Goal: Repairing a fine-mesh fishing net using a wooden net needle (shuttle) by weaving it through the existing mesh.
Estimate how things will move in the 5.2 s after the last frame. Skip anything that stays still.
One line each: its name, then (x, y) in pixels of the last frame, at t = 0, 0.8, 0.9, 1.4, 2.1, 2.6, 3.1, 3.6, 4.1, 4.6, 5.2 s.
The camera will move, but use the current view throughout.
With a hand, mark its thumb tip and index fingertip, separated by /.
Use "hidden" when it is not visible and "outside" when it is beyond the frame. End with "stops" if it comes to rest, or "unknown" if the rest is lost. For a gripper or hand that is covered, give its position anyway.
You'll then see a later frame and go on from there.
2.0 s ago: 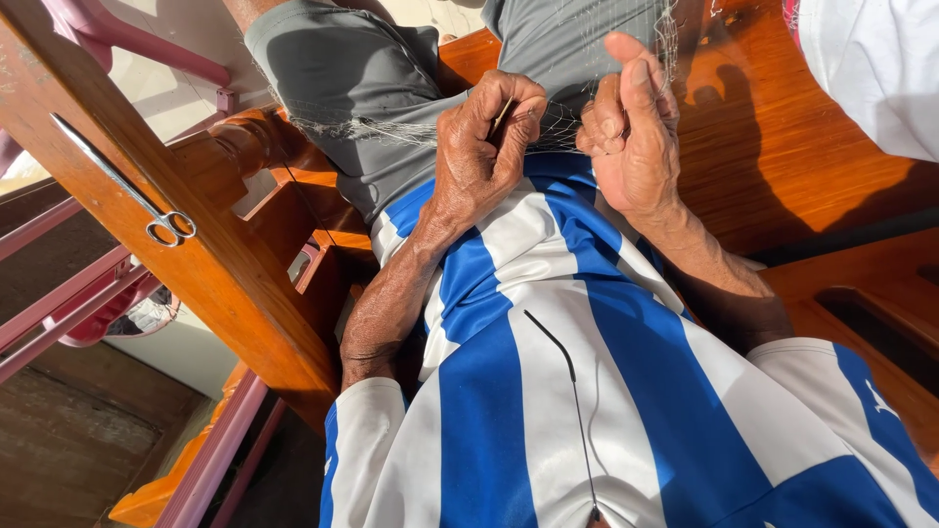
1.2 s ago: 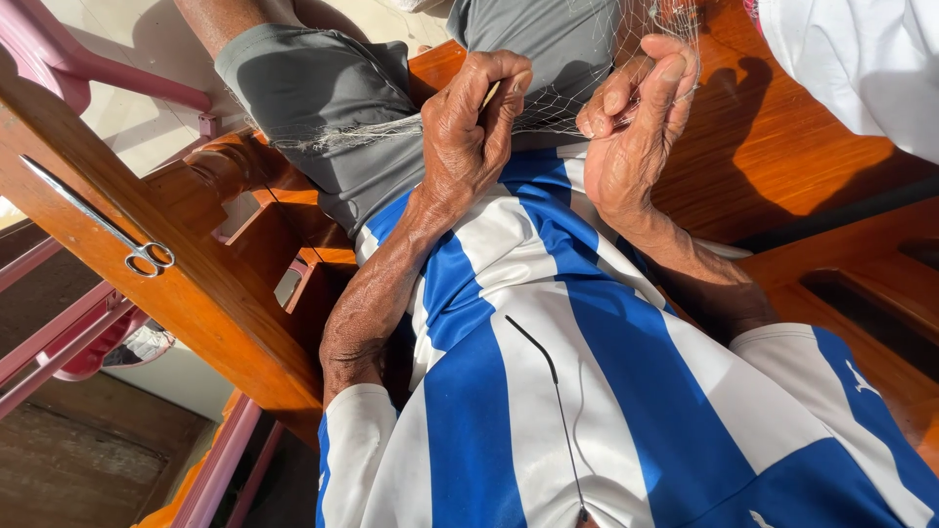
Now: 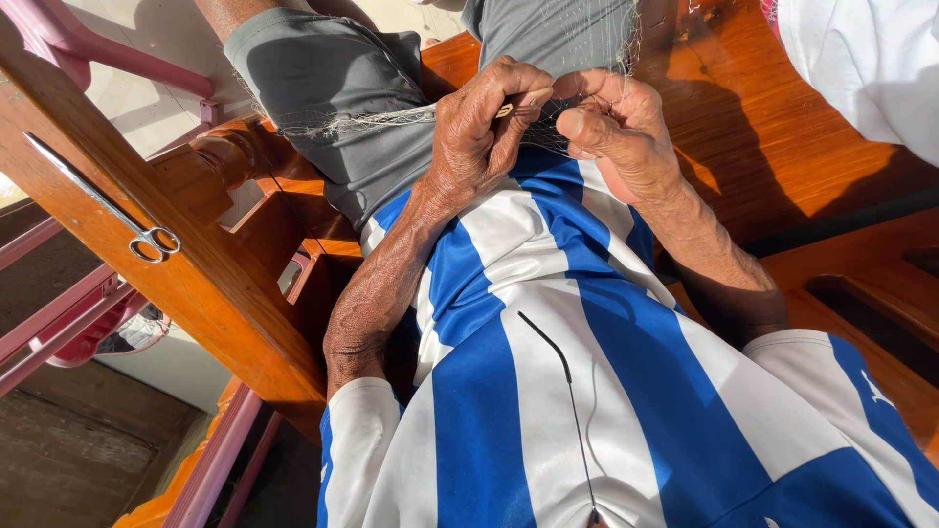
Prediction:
wooden net needle: (502, 111) (464, 184) (485, 209) (527, 223) (497, 211) (516, 199) (541, 254) (533, 195) (520, 150) (540, 150) (536, 144)
fine-mesh fishing net: (558, 110) (549, 123) (552, 121) (548, 122) (542, 121) (552, 118) (539, 120) (540, 107) stops
left hand: (537, 92)/(542, 95) (503, 156)/(512, 168) (516, 186)/(527, 190) (511, 204)/(547, 186) (501, 188)/(518, 172) (528, 213)/(534, 138) (538, 247)/(535, 241) (519, 190)/(510, 195) (507, 148)/(500, 149) (523, 143)/(516, 139) (520, 131)/(519, 133)
right hand: (566, 119)/(551, 94) (587, 122)/(584, 124) (587, 124)/(585, 127) (584, 125)/(582, 130) (573, 115)/(566, 116) (583, 118)/(581, 123) (584, 119)/(596, 134) (590, 118)/(597, 124) (598, 116)/(604, 124) (597, 128)/(598, 133) (594, 132)/(594, 138)

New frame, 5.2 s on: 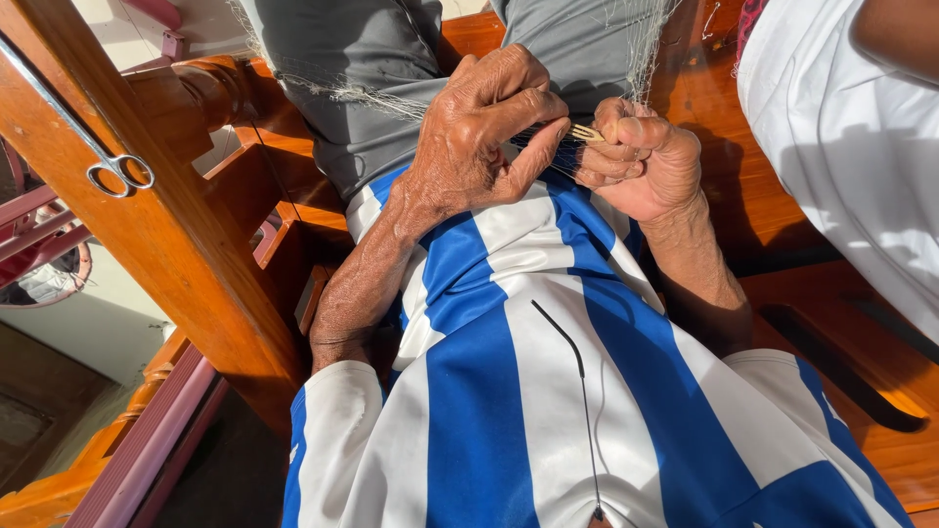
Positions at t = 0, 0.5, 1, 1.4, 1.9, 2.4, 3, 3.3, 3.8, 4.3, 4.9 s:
wooden net needle: (578, 132) (601, 140) (613, 169) (611, 147) hidden hidden (542, 58) (560, 43) outside (524, 79) (526, 64)
fine-mesh fishing net: (580, 100) (597, 75) (600, 70) (599, 57) (602, 15) (592, 41) (550, 105) (551, 106) outside (587, 62) (591, 63)
left hand: (565, 115)/(562, 118) (581, 132)/(605, 103) (633, 188)/(646, 193) (617, 178)/(626, 163) unknown
right hand: (621, 133)/(619, 139) (611, 131)/(611, 134) (586, 145)/(573, 133) (581, 108)/(574, 121) (596, 103)/(598, 122) (583, 97)/(592, 123) (582, 87)/(582, 114) (583, 93)/(585, 115) (597, 100)/(609, 128) (619, 103)/(604, 141) (621, 107)/(612, 140)

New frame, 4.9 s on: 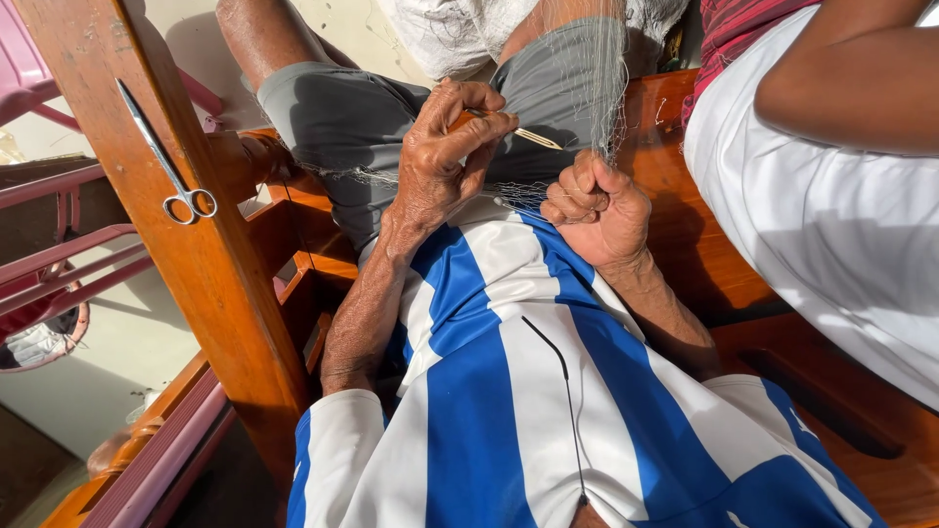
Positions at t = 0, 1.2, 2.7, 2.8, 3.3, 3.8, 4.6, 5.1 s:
wooden net needle: (525, 133) hidden hidden (571, 95) (589, 75) (615, 71) (536, 200) (540, 185)
fine-mesh fishing net: (572, 135) (568, 154) (575, 150) (577, 147) (580, 155) (583, 160) (576, 166) (583, 160)
left hand: (489, 125)/(515, 116) (522, 134)/(547, 115) unknown
right hand: (596, 166)/(591, 190) (638, 149)/(603, 120) (674, 155)/(649, 114) (674, 153)/(648, 114) (674, 150)/(644, 115) (674, 153)/(645, 116) (646, 148)/(626, 124) (664, 152)/(652, 125)

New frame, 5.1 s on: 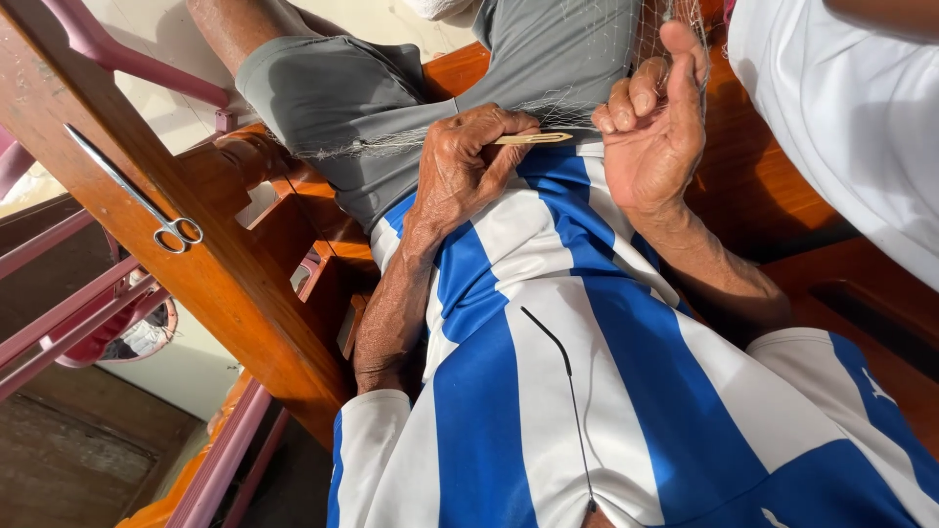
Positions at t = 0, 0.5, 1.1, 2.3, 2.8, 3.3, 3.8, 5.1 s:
wooden net needle: (528, 139) (524, 132) (552, 156) (488, 182) (511, 194) (544, 205) (555, 236) (570, 228)
fine-mesh fishing net: (580, 97) (578, 100) (584, 99) (549, 124) (543, 121) (542, 111) (542, 114) (536, 120)
left hand: (531, 137)/(538, 128) (530, 130)/(538, 121) (536, 141)/(554, 128) (541, 179)/(542, 169) (543, 187)/(549, 179) (551, 170)/(562, 153) (513, 191)/(560, 171) (561, 187)/(572, 160)
right hand: (684, 66)/(666, 32) (681, 64)/(658, 38) (683, 61)/(654, 39) (578, 94)/(553, 97) (536, 141)/(538, 137) (537, 117)/(552, 121) (534, 127)/(550, 136) (561, 140)/(553, 132)

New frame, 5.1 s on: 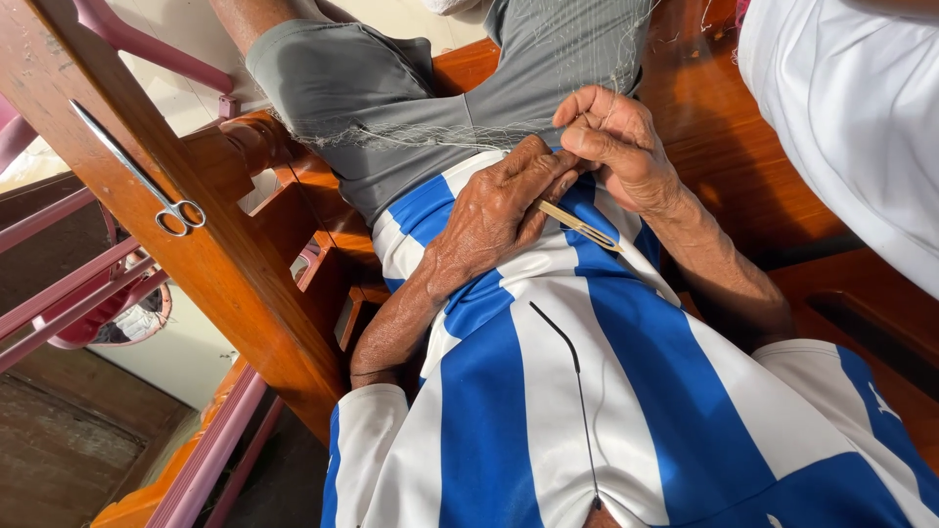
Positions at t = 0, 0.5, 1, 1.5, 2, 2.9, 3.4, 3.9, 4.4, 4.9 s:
wooden net needle: (575, 224) (549, 195) (523, 165) (519, 142) (532, 153) (590, 141) (737, 55) (514, 143) (459, 141) (489, 169)
fine-mesh fishing net: (546, 114) (553, 114) (553, 117) (548, 113) (555, 113) (567, 85) (481, 137) (563, 89) (551, 104) (553, 109)
left hand: (568, 182)/(580, 155) (440, 205)/(455, 149) (505, 183)/(520, 140) (488, 164)/(507, 147) (508, 156)/(524, 154) (565, 155)/(578, 126) (695, 80)/(714, 83) (528, 160)/(520, 131) (510, 149)/(510, 159) (513, 164)/(516, 169)
right hand: (570, 136)/(562, 128) (574, 123)/(572, 139) (571, 129)/(569, 137) (576, 131)/(564, 148) (581, 135)/(569, 153) (566, 144)/(557, 149) (583, 128)/(580, 135) (579, 128)/(571, 120) (548, 170)/(556, 133) (535, 153)/(541, 152)

